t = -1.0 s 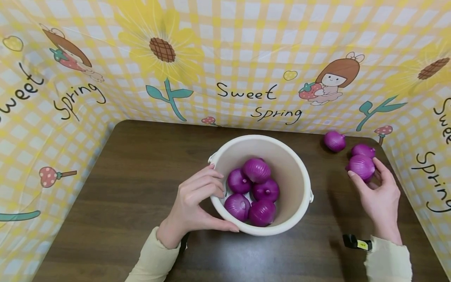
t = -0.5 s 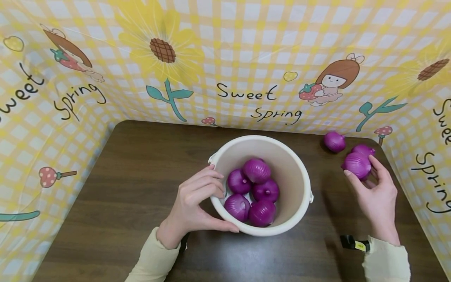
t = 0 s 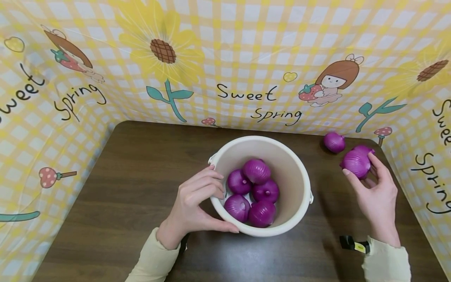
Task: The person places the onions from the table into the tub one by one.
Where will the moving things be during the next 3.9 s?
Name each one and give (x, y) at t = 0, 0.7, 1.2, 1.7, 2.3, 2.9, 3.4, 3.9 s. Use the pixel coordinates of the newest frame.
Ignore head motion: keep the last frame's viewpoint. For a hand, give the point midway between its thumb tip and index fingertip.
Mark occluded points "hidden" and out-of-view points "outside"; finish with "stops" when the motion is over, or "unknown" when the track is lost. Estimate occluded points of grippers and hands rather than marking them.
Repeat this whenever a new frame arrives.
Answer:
purple onion: (356, 164) (353, 159) (351, 157) (349, 156) (348, 155) (347, 153) stops
right hand: (347, 161) (344, 157) (343, 156) (341, 155) (339, 155) stops

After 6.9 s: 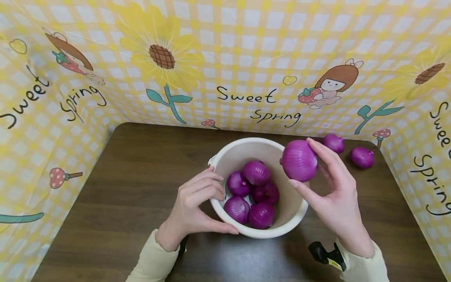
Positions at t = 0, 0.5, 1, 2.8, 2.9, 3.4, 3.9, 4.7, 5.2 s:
purple onion: (299, 161) (282, 169) (273, 177) (234, 191) stops
right hand: (292, 163) (275, 172) (266, 179) (274, 170) (276, 169) (298, 159) (312, 155) (335, 152) (351, 146)

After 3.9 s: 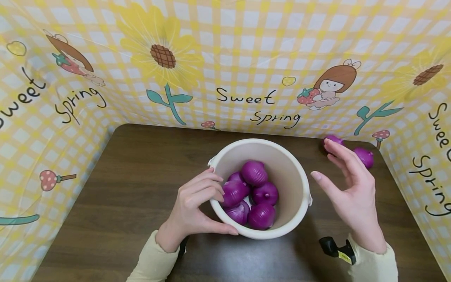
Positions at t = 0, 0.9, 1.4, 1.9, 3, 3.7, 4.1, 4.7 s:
right hand: (310, 157) (334, 154) (350, 149) (365, 147) (365, 151) (360, 152) (359, 149) (357, 150)

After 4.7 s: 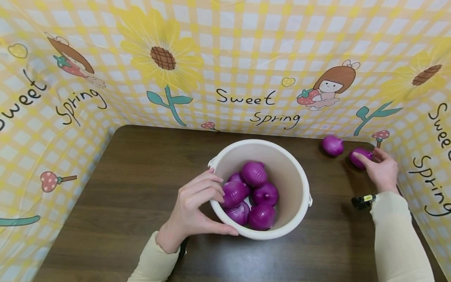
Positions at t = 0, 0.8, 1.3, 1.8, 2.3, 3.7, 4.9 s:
purple onion: (361, 158) (362, 158) (362, 158) (362, 159) (362, 158) (356, 159) (350, 157)
right hand: (357, 150) (355, 154) (355, 154) (355, 155) (355, 153) (349, 155) (343, 153)

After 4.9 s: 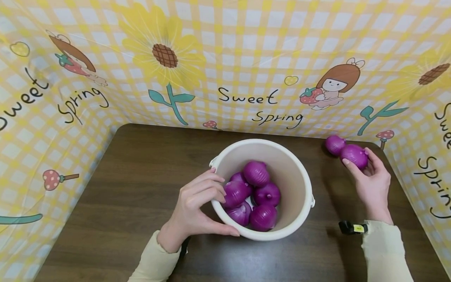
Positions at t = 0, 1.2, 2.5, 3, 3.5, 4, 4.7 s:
purple onion: (354, 157) (352, 148) (351, 145) (349, 147) (342, 150) (335, 152) (329, 155)
right hand: (346, 153) (345, 145) (344, 145) (341, 146) (334, 150) (329, 152) (323, 156)

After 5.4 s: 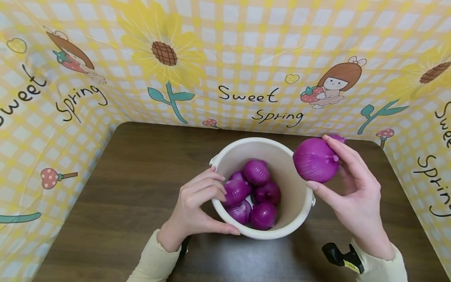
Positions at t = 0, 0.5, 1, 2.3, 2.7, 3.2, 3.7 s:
purple onion: (316, 161) (305, 166) (293, 171) (274, 182) (272, 195) stops
right hand: (309, 161) (298, 165) (283, 171) (264, 182) (267, 182) (270, 178) (274, 176)

